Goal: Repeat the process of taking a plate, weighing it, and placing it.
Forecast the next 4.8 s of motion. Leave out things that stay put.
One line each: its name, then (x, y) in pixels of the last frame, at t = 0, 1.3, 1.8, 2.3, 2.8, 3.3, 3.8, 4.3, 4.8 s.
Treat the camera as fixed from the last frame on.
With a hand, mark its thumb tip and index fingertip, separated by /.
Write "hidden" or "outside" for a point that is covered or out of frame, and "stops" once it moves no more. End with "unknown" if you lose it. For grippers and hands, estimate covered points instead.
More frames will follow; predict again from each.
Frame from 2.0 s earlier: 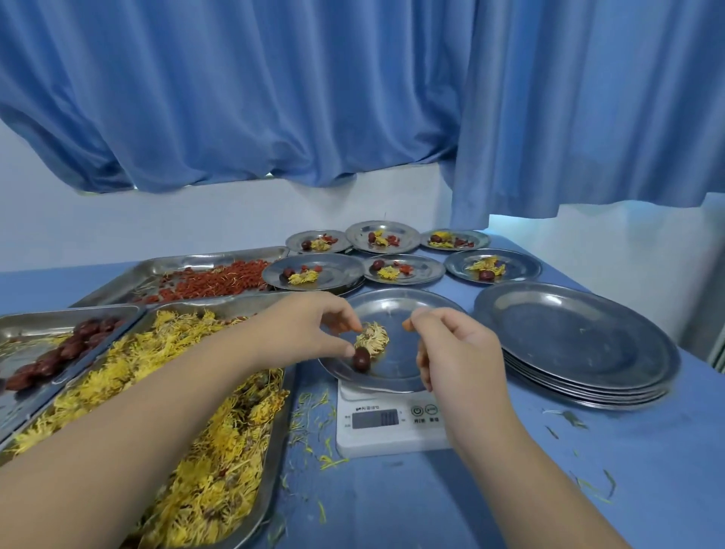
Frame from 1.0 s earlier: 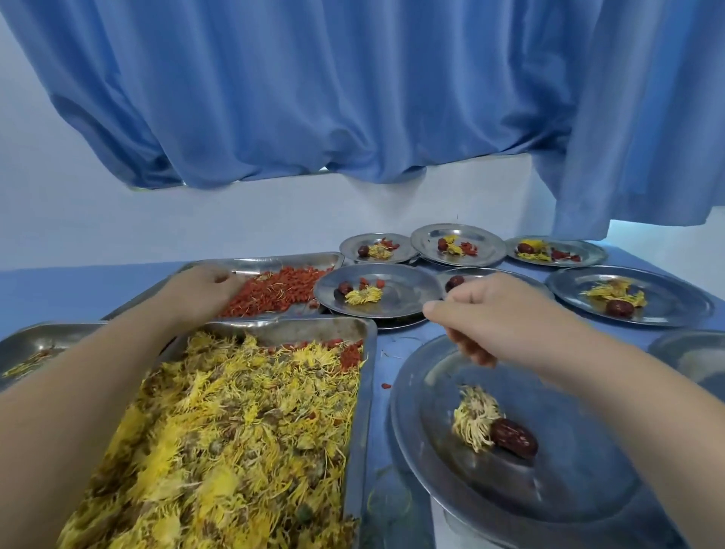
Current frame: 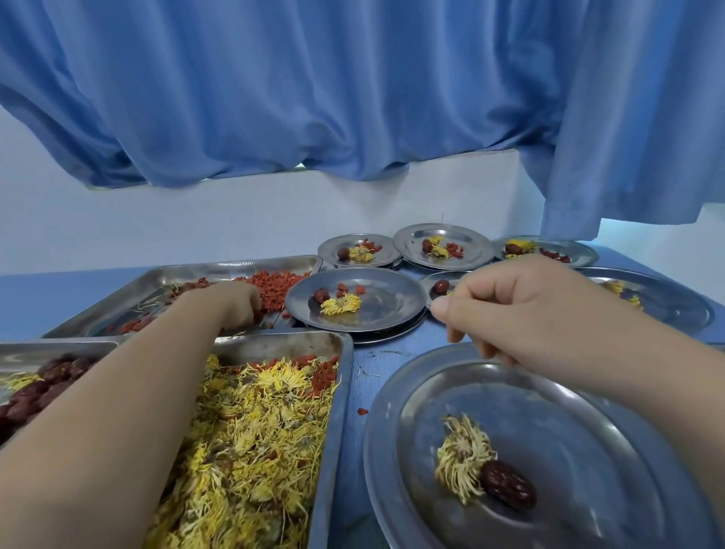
pinch of red goji berries: hidden (261, 275) (489, 346) (547, 449) (549, 456) stops
left hand: (242, 317)/(256, 318) (266, 285)/(264, 277) (495, 357)/(508, 348) (543, 370)/(580, 388) (564, 409)/(580, 402) (544, 400)/(563, 400) (595, 385)/(563, 408) (565, 360)/(571, 345) (420, 408)/(452, 394)
right hand: (430, 299)/(443, 332) (479, 286)/(518, 324) (596, 253)/(635, 292) outside outside outside outside outside outside

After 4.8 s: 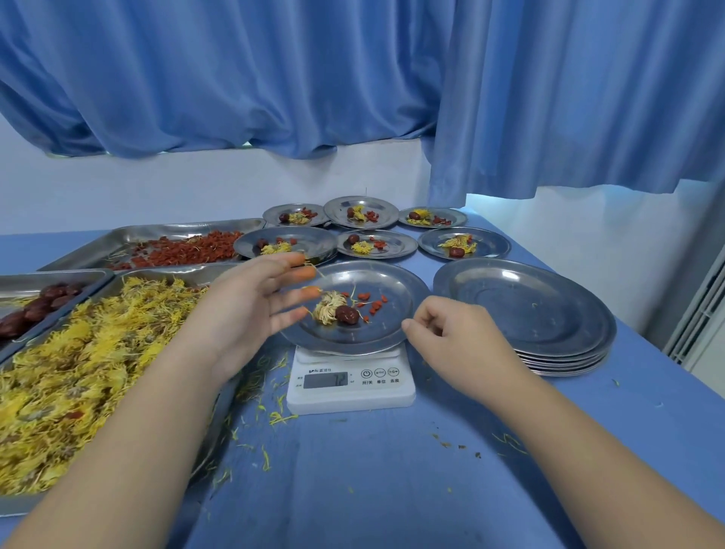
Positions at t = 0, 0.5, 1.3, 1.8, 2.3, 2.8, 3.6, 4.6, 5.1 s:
round steel plate: (356, 306) (350, 306) (356, 213) (375, 226) (360, 234) (367, 238) stops
round steel plate: (524, 307) (524, 307) (524, 307) (524, 307) (524, 307) (524, 307) (522, 303) (386, 288) (347, 310)
pinch of red goji berries: (370, 304) (368, 304) (371, 219) (386, 231) (375, 239) stops
wrinkled dark red date: (347, 315) (346, 315) (351, 220) (368, 232) (362, 236) stops
left hand: (288, 258)/(305, 255) (243, 269)/(252, 265) (231, 261)/(243, 255) (227, 255)/(245, 250) (228, 258)/(242, 252) (243, 265)/(258, 261) (258, 275)/(271, 274) (231, 264)/(244, 263) (226, 262)/(240, 261)
right hand: (405, 320)/(419, 340) (405, 323)/(420, 328) (399, 229)/(403, 221) (402, 239)/(407, 231) (383, 247)/(386, 243) (387, 235)/(389, 227) (479, 330)/(461, 310) (424, 321)/(408, 322) (397, 344)/(383, 345)

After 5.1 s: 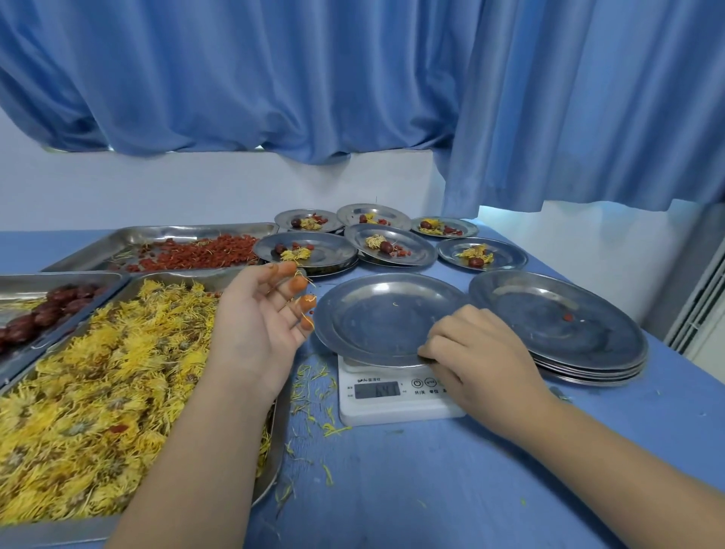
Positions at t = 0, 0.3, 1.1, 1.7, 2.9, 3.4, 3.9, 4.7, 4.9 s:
left hand: (282, 267)/(298, 267) (282, 266)/(300, 268) (295, 271)/(312, 274) (303, 275)/(321, 277) (344, 289)/(351, 284) (145, 274)/(151, 276) (169, 309)/(174, 292) (172, 276)/(175, 276) (177, 288)/(182, 273)
right hand: (446, 353)/(435, 354) (407, 378)/(427, 371) (444, 417)/(442, 380) (432, 429)/(444, 391) (384, 364)/(420, 386) (386, 382)/(425, 402) (382, 388)/(424, 410) stops

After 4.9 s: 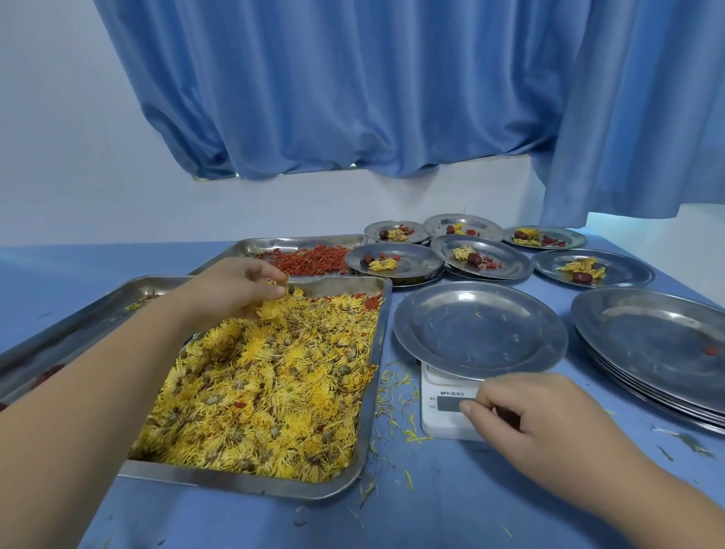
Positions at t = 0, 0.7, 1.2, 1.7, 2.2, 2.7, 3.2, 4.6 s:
yellow dried chrysanthemum: hidden hidden hidden (274, 346) (312, 303) (472, 305) (461, 338) (469, 346)
left hand: (284, 293)/(289, 280) (304, 347)/(298, 342) (283, 337)/(294, 331) (283, 350)/(279, 349) (316, 297)/(324, 306) (476, 300)/(483, 305) (464, 302)/(467, 304) (149, 336)/(158, 342)
right hand: (464, 405)/(510, 431) (460, 413)/(500, 434) (462, 409)/(506, 432) (463, 410)/(507, 434) (462, 407)/(501, 429) (468, 403)/(509, 419) (466, 407)/(502, 420) (367, 406)/(367, 420)

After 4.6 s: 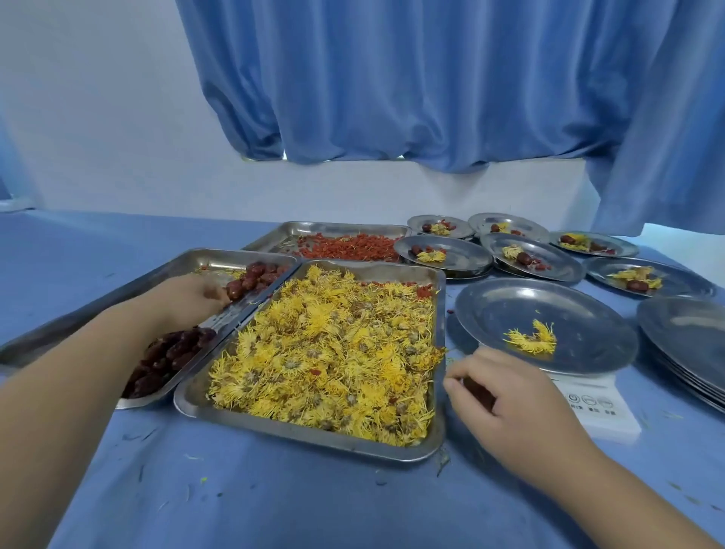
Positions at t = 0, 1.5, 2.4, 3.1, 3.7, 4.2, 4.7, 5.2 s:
smooth red date: (222, 295) (485, 307) (494, 331) stops
pinch of red goji berries: hidden hidden hidden hidden hidden (370, 239) (373, 239) (476, 239)
left hand: (220, 302)/(226, 309) (495, 306)/(501, 305) (352, 226)/(346, 241) (358, 254)/(365, 250) (361, 257)/(360, 263) (372, 249)/(372, 244) (375, 246)/(374, 240) (476, 246)/(477, 233)
right hand: (446, 384)/(448, 396) (580, 312)/(573, 326) (496, 254)/(514, 280) (501, 246)/(518, 267) (498, 252)/(520, 272) (501, 248)/(520, 270) (506, 248)/(525, 268) (550, 216)/(558, 236)

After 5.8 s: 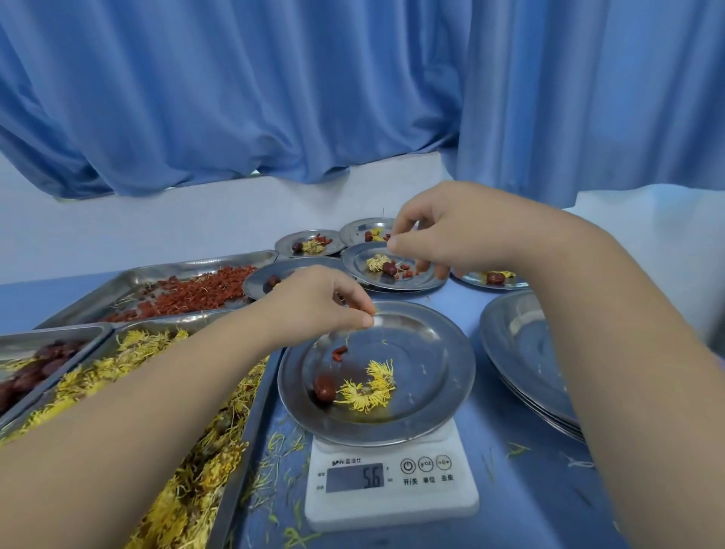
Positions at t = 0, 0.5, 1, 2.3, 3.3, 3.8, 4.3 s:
round steel plate: (377, 371) (377, 371) (377, 371) (375, 369) (460, 232) (490, 238) (487, 254)
yellow dried chrysanthemum: (368, 388) (368, 388) (368, 388) (368, 388) (453, 243) (481, 247) (484, 257)
smooth red date: (324, 388) (324, 388) (324, 388) (326, 385) (424, 243) (456, 246) (458, 254)
pinch of red goji berries: (340, 352) (354, 352) (354, 352) (356, 354) (441, 236) (472, 240) (472, 255)
left hand: (376, 320)/(377, 314) (372, 320)/(382, 315) (367, 299)/(371, 307) (282, 312)/(297, 309) (281, 303)/(305, 292) (279, 305)/(299, 293) (280, 306)/(299, 295)
right hand: (387, 241)/(396, 253) (425, 290)/(426, 286) (458, 379)/(454, 384) (449, 388)/(465, 396) (521, 233)/(525, 225) (532, 251)/(536, 240) (525, 260)/(528, 249)

